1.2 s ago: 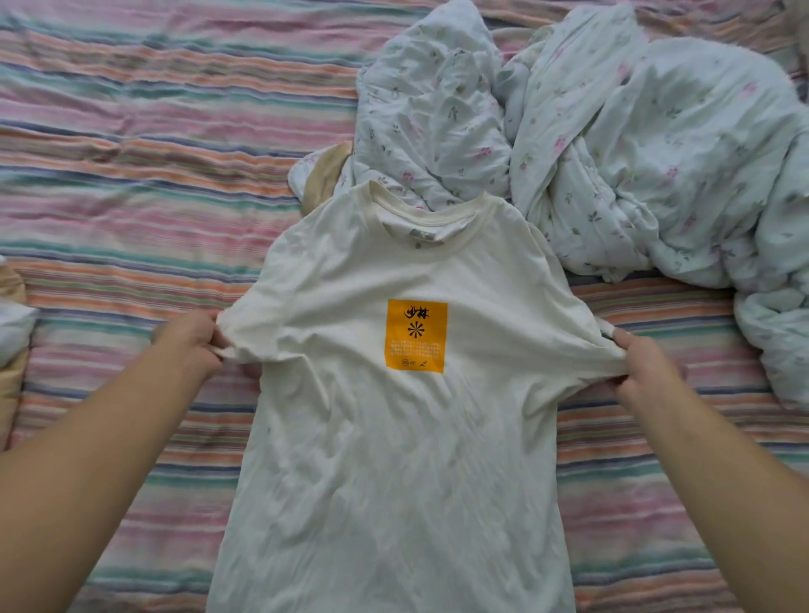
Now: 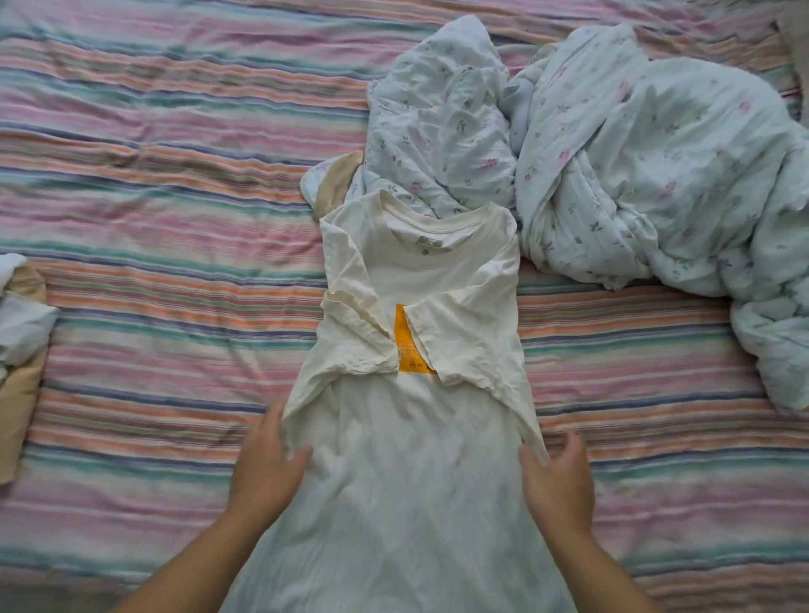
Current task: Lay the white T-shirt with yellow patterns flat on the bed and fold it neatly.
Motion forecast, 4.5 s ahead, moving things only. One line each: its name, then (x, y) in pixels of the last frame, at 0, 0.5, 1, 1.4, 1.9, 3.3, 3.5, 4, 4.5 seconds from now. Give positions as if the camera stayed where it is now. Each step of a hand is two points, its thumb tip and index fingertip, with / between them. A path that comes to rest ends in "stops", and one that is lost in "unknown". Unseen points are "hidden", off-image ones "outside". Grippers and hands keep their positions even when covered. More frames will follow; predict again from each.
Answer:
white T-shirt with yellow print: (412, 423) (411, 437) (409, 450) (418, 404) (422, 346) (415, 369) (405, 451) (400, 498) (400, 434)

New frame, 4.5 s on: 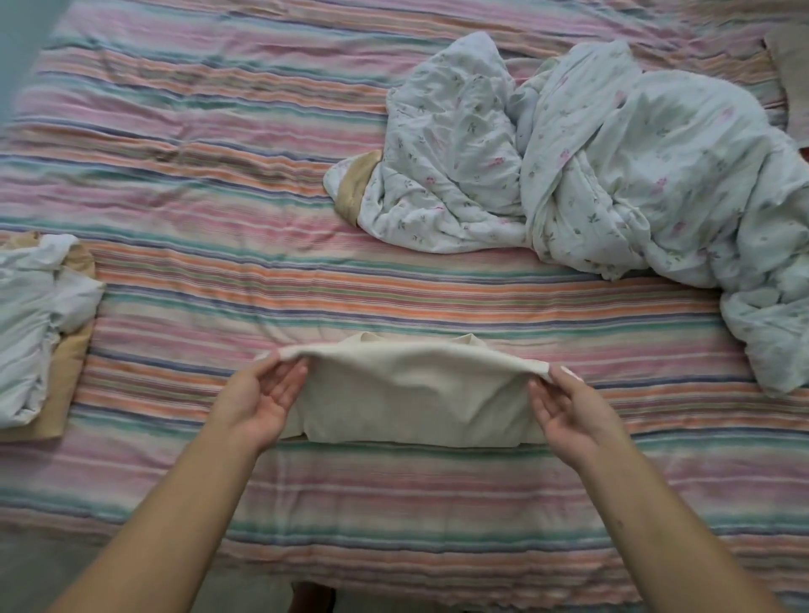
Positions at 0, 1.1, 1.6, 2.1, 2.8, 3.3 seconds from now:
white T-shirt with yellow print: (415, 392) (430, 375) (490, 383) (478, 388) (370, 349) (58, 325)
left hand: (286, 358)/(295, 359) (361, 388)/(351, 364) (550, 424)/(583, 387) (419, 384)/(382, 378) (329, 377)/(333, 364) (19, 364)/(4, 338)
right hand: (542, 369)/(539, 367) (397, 386)/(412, 366) (561, 363)/(530, 372) (500, 378)/(532, 382) (392, 339)/(396, 320) (107, 293)/(91, 264)

